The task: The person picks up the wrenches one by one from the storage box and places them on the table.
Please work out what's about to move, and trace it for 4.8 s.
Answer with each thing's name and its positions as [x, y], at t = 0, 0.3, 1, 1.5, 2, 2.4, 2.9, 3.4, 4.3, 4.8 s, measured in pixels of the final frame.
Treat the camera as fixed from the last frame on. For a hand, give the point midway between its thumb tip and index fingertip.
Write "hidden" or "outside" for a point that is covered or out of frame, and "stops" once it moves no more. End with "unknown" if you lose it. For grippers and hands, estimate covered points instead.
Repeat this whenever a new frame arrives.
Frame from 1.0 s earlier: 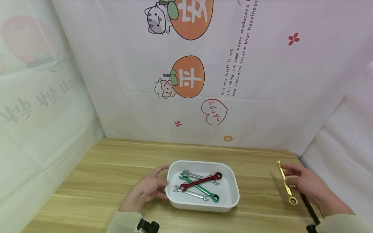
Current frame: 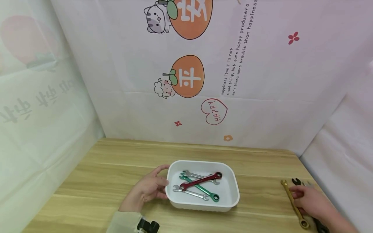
gold wrench: [294, 203] [297, 204] stops
right hand: [295, 197] [297, 198] [296, 194] [300, 193] [296, 170] [244, 157] [208, 164] [207, 171] [205, 183] [205, 184]

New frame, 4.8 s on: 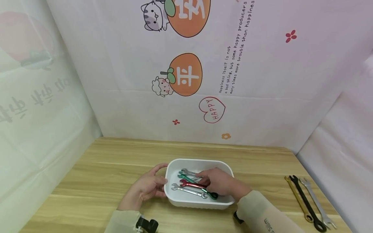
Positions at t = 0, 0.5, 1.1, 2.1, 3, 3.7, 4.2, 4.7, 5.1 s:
red wrench: [200, 186] [200, 182] [210, 169] [249, 169] [284, 195] [283, 198] [288, 198] [292, 199] [288, 200]
right hand: [204, 183] [205, 180] [210, 163] [248, 161] [285, 186] [285, 186] [287, 188] [291, 187] [270, 163]

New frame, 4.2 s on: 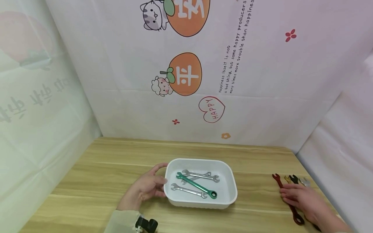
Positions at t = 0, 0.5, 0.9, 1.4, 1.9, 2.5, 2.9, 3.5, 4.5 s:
right hand: [287, 188] [291, 187] [269, 163] [208, 168] [203, 167] [202, 167] [199, 175] [201, 181] [203, 179]

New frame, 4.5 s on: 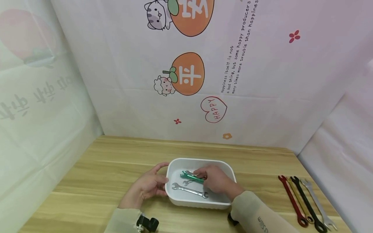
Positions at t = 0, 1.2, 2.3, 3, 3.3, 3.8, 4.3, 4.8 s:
green wrench: [200, 181] [219, 163] [280, 178] [281, 197] [280, 198] [281, 198] [282, 200] [285, 200]
right hand: [204, 179] [221, 157] [281, 172] [283, 189] [283, 190] [283, 192] [282, 188] [280, 190]

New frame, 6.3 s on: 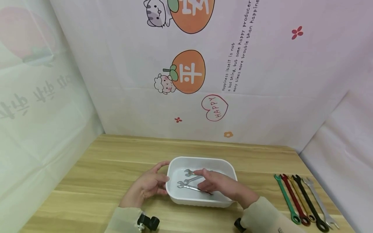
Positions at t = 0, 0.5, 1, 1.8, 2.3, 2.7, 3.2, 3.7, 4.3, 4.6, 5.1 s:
small silver open-end wrench: [195, 188] [198, 189] [198, 188] [198, 189] [199, 191] [203, 187] [203, 188] [202, 182] [228, 160] [244, 163] [269, 171]
right hand: [201, 172] [202, 172] [200, 180] [201, 187] [205, 188] [207, 185] [207, 186] [208, 180] [231, 156] [248, 156] [272, 165]

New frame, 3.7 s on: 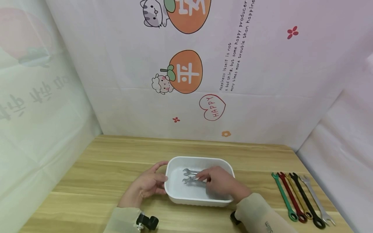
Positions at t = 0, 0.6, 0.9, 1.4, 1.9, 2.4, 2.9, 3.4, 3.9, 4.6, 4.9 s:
small silver open-end wrench: [200, 181] [225, 159] [242, 162] [266, 169] [276, 188] [275, 193] stops
small silver open-end wrench: [195, 172] [195, 172] [195, 172] [195, 172] [195, 172] [195, 172] [195, 172] [195, 172] [195, 172] [199, 176] [198, 180]
right hand: [207, 179] [228, 155] [246, 155] [269, 164] [279, 181] [278, 186] [276, 185] [266, 169] [208, 162] [205, 167] [205, 171]

